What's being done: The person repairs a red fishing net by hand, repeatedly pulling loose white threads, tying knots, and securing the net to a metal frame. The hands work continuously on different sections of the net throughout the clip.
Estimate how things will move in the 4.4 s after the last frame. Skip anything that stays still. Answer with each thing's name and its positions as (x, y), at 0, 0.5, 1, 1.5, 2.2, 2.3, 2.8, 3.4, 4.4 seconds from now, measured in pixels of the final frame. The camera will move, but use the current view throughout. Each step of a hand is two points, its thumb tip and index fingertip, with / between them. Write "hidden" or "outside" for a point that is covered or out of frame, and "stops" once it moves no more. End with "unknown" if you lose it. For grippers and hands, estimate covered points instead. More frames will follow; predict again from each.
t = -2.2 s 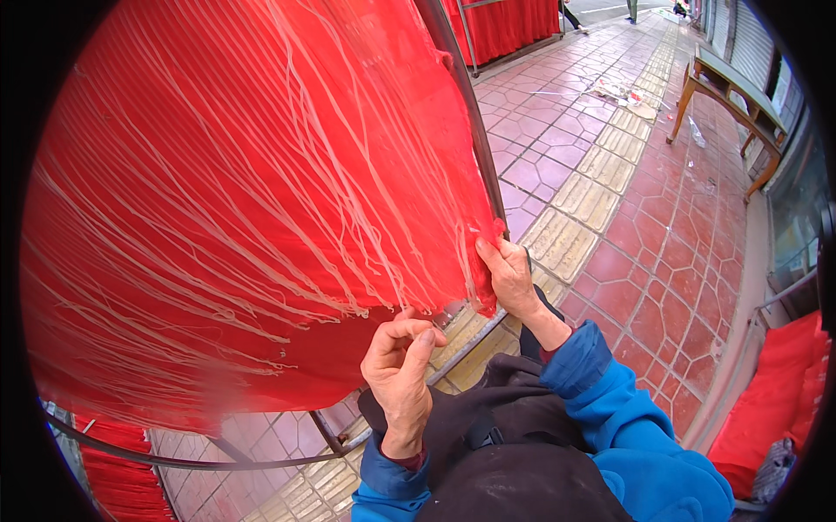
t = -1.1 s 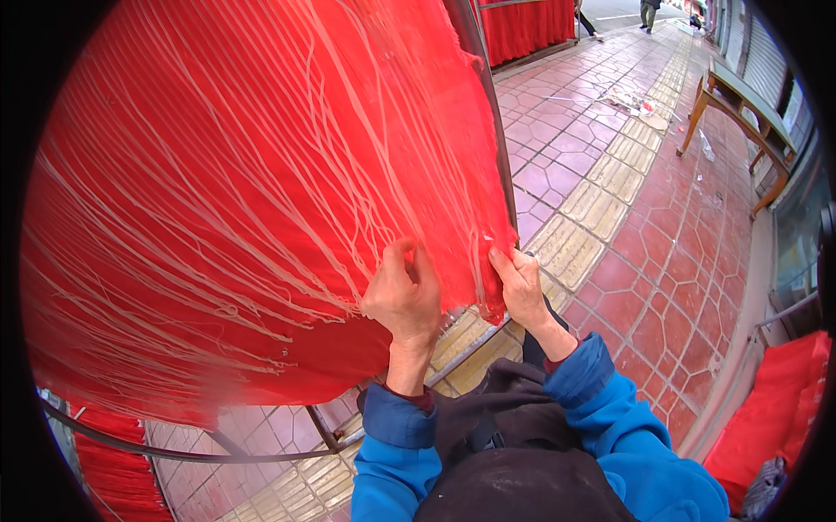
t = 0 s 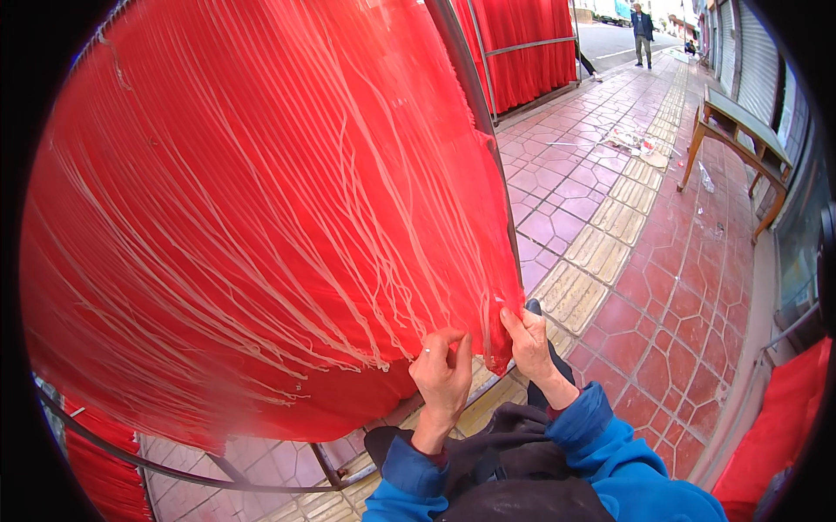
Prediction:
red fishing net: (268, 235) (249, 237) (253, 229) (258, 231) (258, 238) (258, 238) (271, 247) (285, 239) (304, 236)
bunch of loose white threads: (431, 281) (400, 178) (396, 192) (390, 237) (380, 265) (380, 269) (379, 293) (420, 317) (444, 297)
left hand: (465, 338)/(457, 336) (410, 209)/(394, 187) (409, 216)/(404, 211) (408, 280)/(385, 237) (373, 324)/(360, 295) (379, 324)/(371, 303) (384, 371)/(378, 334) (464, 407)/(463, 398) (474, 363)/(471, 359)

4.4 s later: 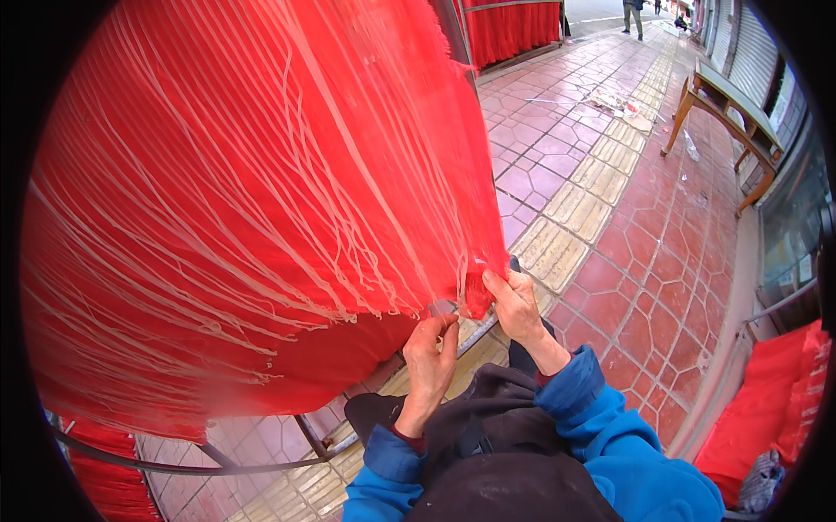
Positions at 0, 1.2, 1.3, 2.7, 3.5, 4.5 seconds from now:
red fishing net: (261, 196) (267, 201) (266, 203) (266, 212) (262, 223) (267, 237)
bunch of loose white threads: (418, 254) (429, 258) (429, 259) (438, 247) (435, 249) (440, 262)
left hand: (453, 327)/(450, 321) (439, 335)/(434, 327) (438, 328)/(433, 320) (444, 309)/(431, 307) (434, 309)/(423, 309) (439, 317)/(429, 315)
right hand: (488, 274)/(469, 267) (488, 278)/(469, 273) (487, 280)/(468, 274) (451, 294)/(444, 289) (450, 292)/(445, 298) (452, 315)/(454, 313)

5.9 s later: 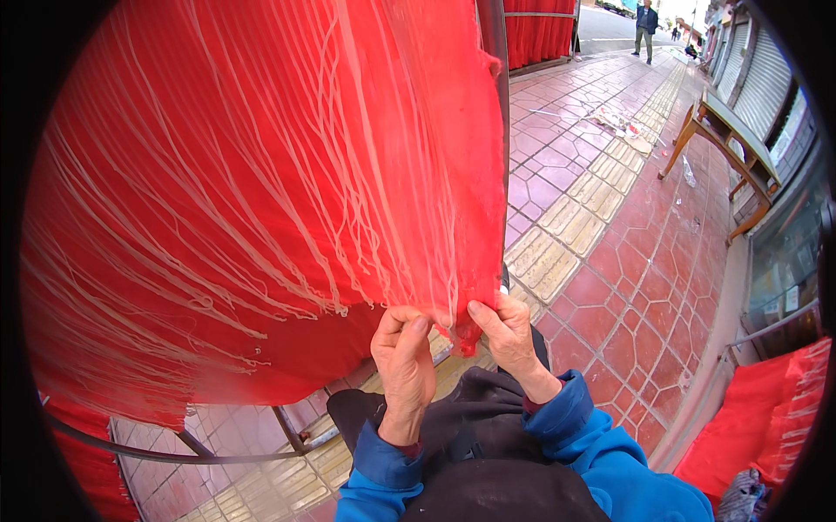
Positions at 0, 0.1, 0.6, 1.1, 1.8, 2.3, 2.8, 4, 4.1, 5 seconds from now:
red fishing net: (274, 193) (271, 186) (275, 198) (247, 173) (272, 214) (273, 223) (232, 241) (293, 230) (293, 227) (286, 233)
bunch of loose white threads: (444, 268) (442, 261) (461, 284) (449, 298) (439, 308) (448, 297) (451, 294) (475, 323) stops
left hand: (421, 320)/(421, 316) (416, 318)/(416, 313) (440, 331)/(442, 314) (416, 347)/(412, 343) (435, 350)/(421, 331) (457, 354)/(443, 331) (447, 346)/(435, 330) (334, 341)/(323, 329) (336, 340)/(326, 329) (473, 375)/(463, 355)
right hand: (471, 308)/(461, 293) (473, 300)/(460, 286) (495, 280)/(484, 261) (492, 271)/(485, 251) (448, 338)/(441, 324) (473, 346)/(468, 334) (485, 337)/(477, 336) (574, 287)/(561, 291) (577, 285)/(562, 290) (563, 290)/(546, 296)

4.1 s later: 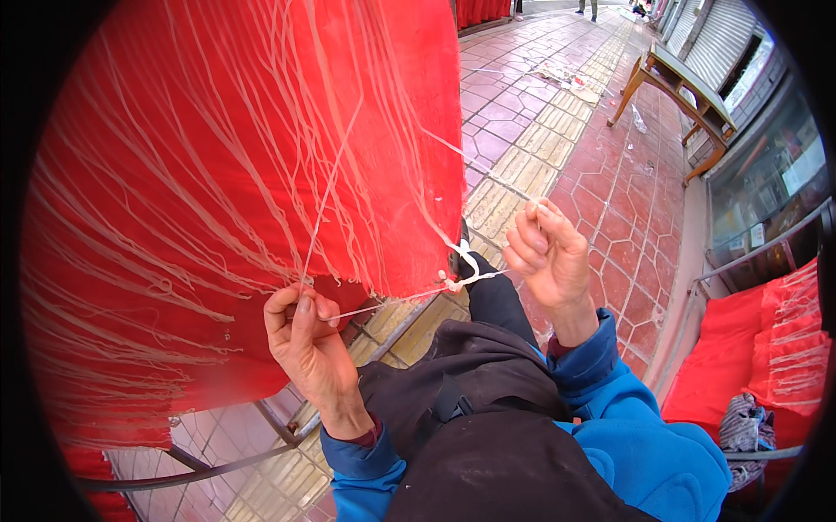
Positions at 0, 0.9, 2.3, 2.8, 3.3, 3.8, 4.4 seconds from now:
red fishing net: (248, 183) (241, 195) (256, 201) (257, 206) (265, 214) stops
bunch of loose white threads: (451, 254) (450, 260) (446, 270) (442, 273) (454, 272) (457, 265) (463, 243)
left hand: (307, 300)/(294, 290) (454, 316)/(440, 298) (456, 311)/(451, 305) (450, 311)/(449, 307) (447, 310)/(445, 298) (466, 318)/(461, 310) (428, 320)/(431, 310)
right hand: (546, 208)/(533, 214) (535, 212)/(519, 218) (472, 251)/(466, 247) (466, 289)/(453, 276) (469, 282)/(466, 275) (471, 274)/(468, 269) (498, 252)/(492, 247)

